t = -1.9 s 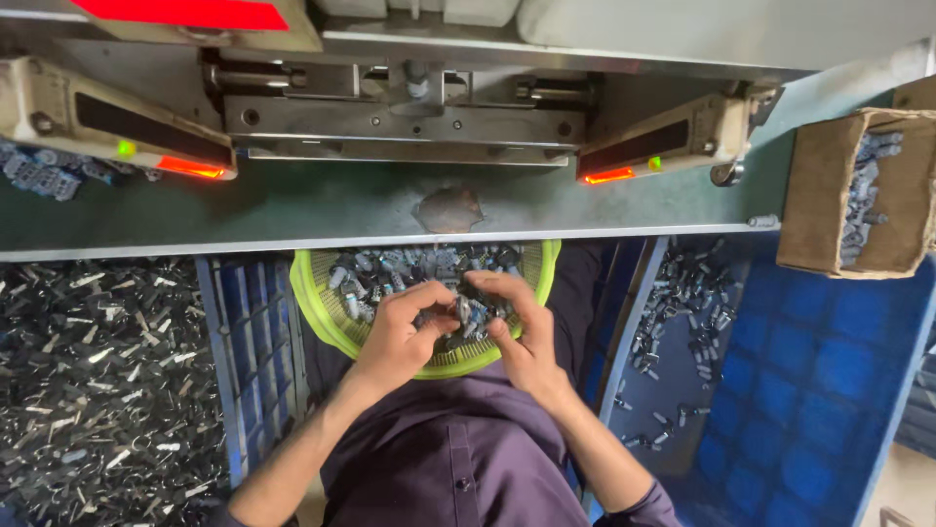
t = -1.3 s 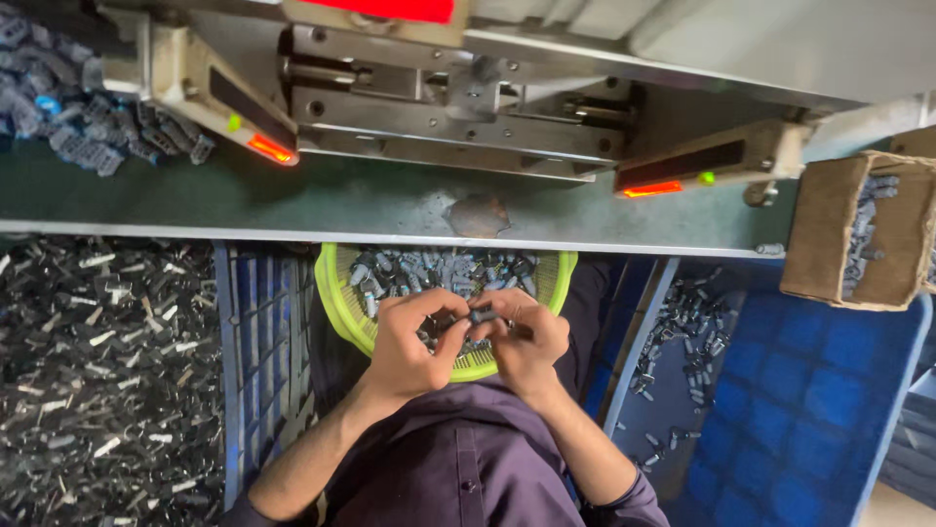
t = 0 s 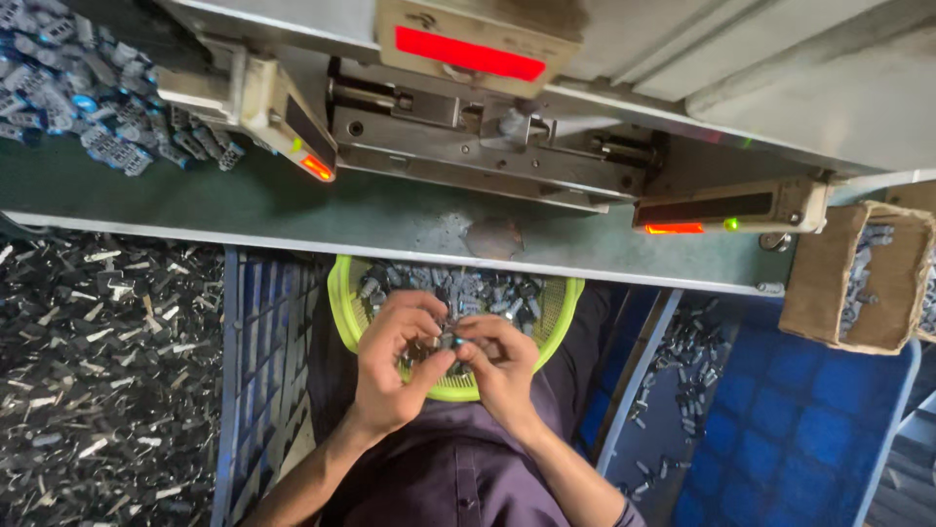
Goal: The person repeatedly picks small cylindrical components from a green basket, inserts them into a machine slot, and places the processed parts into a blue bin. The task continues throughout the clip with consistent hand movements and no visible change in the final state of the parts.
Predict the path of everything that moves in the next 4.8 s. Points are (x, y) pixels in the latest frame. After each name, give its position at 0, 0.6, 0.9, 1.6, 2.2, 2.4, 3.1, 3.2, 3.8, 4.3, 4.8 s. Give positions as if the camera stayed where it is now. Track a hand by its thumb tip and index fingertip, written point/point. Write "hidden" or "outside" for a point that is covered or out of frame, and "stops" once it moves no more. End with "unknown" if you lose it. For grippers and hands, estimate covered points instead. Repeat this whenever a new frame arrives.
small grey and blue cylindrical component: (452, 341) (464, 325) (542, 224) (513, 122) (513, 122) hidden hidden hidden hidden hidden hidden
small grey and blue cylindrical component: hidden hidden hidden hidden hidden hidden (482, 316) (497, 288) (516, 119) (511, 122) hidden
left hand: (440, 348)/(430, 340) (409, 347)/(423, 348) (262, 354)/(347, 347) (347, 357)/(374, 333) (413, 358)/(416, 349) (413, 353)/(405, 330) (427, 351)/(429, 347) (415, 334)/(415, 328) (320, 322)/(380, 313) (406, 328)/(412, 319) (435, 349)/(445, 341)
right hand: (452, 344)/(458, 326) (461, 324)/(485, 316) (550, 213)/(583, 214) (466, 319)/(455, 301) (438, 307)/(425, 283) (442, 324)/(431, 306) (491, 317)/(494, 307) (490, 296)/(520, 280) (554, 178)/(532, 161) (459, 346)/(454, 334) (469, 341)/(484, 331)

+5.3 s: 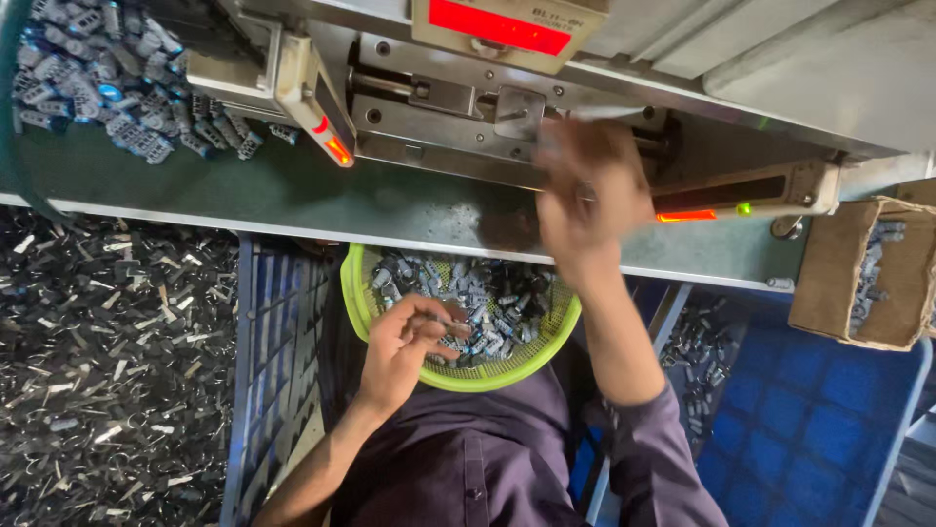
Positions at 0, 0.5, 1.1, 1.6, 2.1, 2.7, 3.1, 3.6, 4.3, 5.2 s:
small grey and blue cylindrical component: (497, 231) (523, 113) (523, 113) hidden hidden hidden hidden hidden hidden hidden
small grey and blue cylindrical component: hidden hidden (491, 319) (506, 224) (524, 116) (524, 116) hidden hidden hidden hidden
small grey and blue cylindrical component: hidden hidden hidden hidden hidden hidden hidden (448, 332) (477, 337) (520, 112)
left hand: (439, 322)/(450, 324) (427, 329)/(435, 341) (470, 332)/(467, 320) (416, 321)/(424, 321) (405, 313)/(404, 301) (437, 317)/(441, 296) (422, 303)/(426, 295) (436, 328)/(434, 312) (465, 337)/(465, 336) (424, 345)/(438, 356)
right hand: (562, 183)/(568, 157) (512, 240)/(510, 217) (491, 321)/(519, 311) (544, 146)/(548, 126) (483, 302)/(467, 290) (469, 338)/(449, 323) (484, 329)/(481, 314) (473, 335)/(457, 324) (482, 337)/(497, 336) (541, 125)/(534, 102)

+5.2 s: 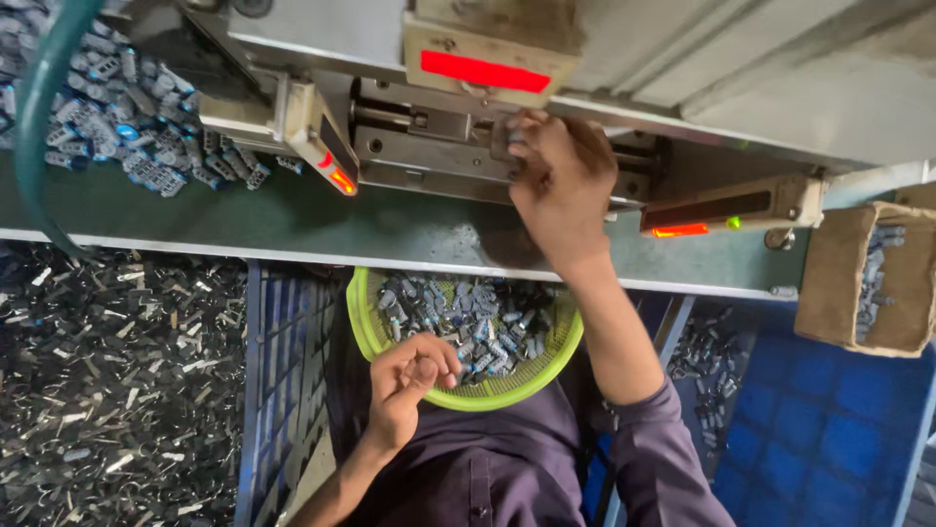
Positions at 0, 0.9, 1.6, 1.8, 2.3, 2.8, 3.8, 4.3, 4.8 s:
small grey and blue cylindrical component: hidden (486, 332) (519, 137) (523, 139) (523, 139) hidden hidden hidden hidden
small grey and blue cylindrical component: hidden hidden hidden hidden hidden (440, 328) (560, 238) (528, 131) (514, 138)
left hand: (429, 364)/(443, 375) (463, 349)/(459, 338) (406, 328)/(403, 319) (399, 328)/(396, 319) (415, 332)/(409, 327) (431, 337)/(431, 318) (428, 344)/(430, 342) (395, 354)/(426, 368) (404, 346)/(421, 361)
right hand: (535, 146)/(527, 125) (482, 326)/(508, 321) (533, 130)/(524, 118) (543, 232)/(520, 220) (434, 338)/(431, 307) (451, 346)/(442, 329) (540, 245)/(563, 225) (554, 129)/(552, 122) (470, 311)/(477, 277)

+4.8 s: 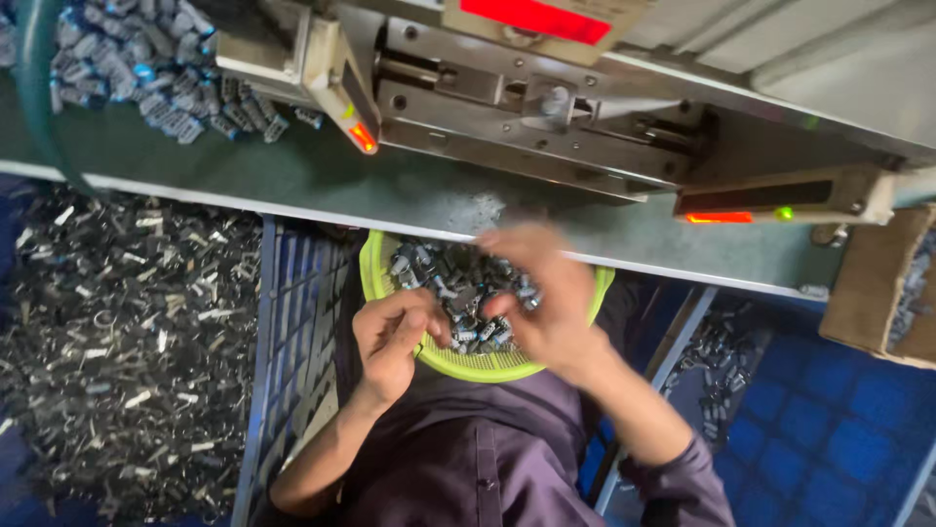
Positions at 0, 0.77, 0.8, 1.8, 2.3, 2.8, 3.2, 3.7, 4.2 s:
small grey and blue cylindrical component: hidden (494, 308) (494, 310) (506, 328) (505, 312) (502, 323) (556, 261) (522, 256) (566, 183)
left hand: (417, 315)/(433, 331) (254, 357)/(293, 337) (185, 342)/(244, 321) (514, 485)/(576, 515) (84, 412)/(100, 403) outside (235, 310)/(138, 294) (230, 379)/(163, 380) (225, 403)/(169, 400)
right hand: (487, 286)/(498, 252) (497, 307)/(503, 299) (499, 305)/(503, 299) (507, 332)/(513, 314) (504, 308)/(517, 298) (501, 318)/(516, 306) (551, 258)/(582, 259) (507, 260)/(557, 242) (551, 167)/(531, 174)

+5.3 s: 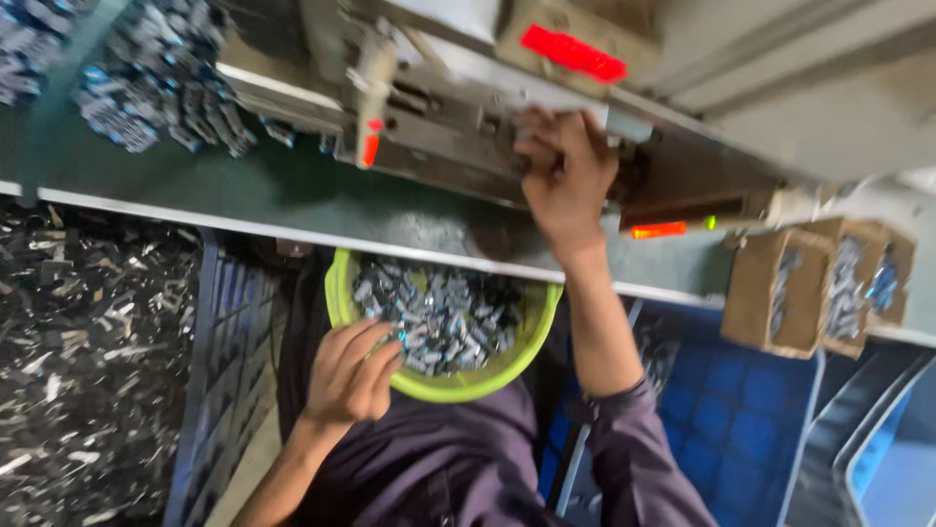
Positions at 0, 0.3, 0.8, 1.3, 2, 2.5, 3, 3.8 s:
small grey and blue cylindrical component: hidden hidden hidden hidden (459, 330) (506, 153) (511, 144) (511, 144)
left hand: (395, 351)/(394, 341) (396, 326)/(397, 319) (412, 352)/(417, 344) (416, 336)/(418, 313) (438, 340)/(452, 335) (409, 328)/(422, 346) (381, 331)/(392, 343) (384, 351)/(392, 349)
right hand: (545, 145)/(532, 129) (486, 304)/(465, 301) (423, 293)/(415, 266) (450, 342)/(437, 328) (463, 331)/(480, 326) (533, 170)/(540, 164) (460, 295)/(470, 279) (449, 321)/(457, 311)

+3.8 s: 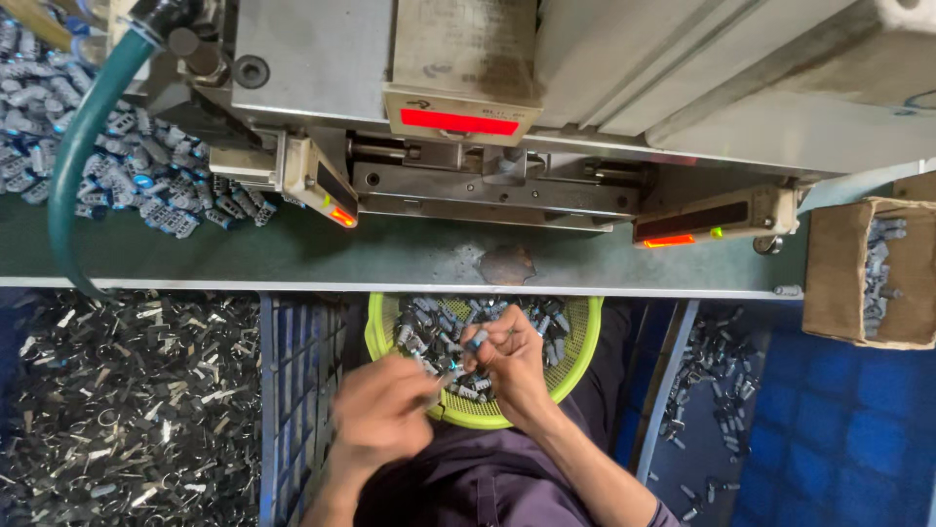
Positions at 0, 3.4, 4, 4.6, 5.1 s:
small grey and blue cylindrical component: hidden hidden hidden (484, 314) (521, 151)
right hand: (484, 343)/(493, 331) (456, 222)/(449, 176) (454, 354)/(450, 335) (488, 308)/(507, 295) (534, 177)/(521, 157)

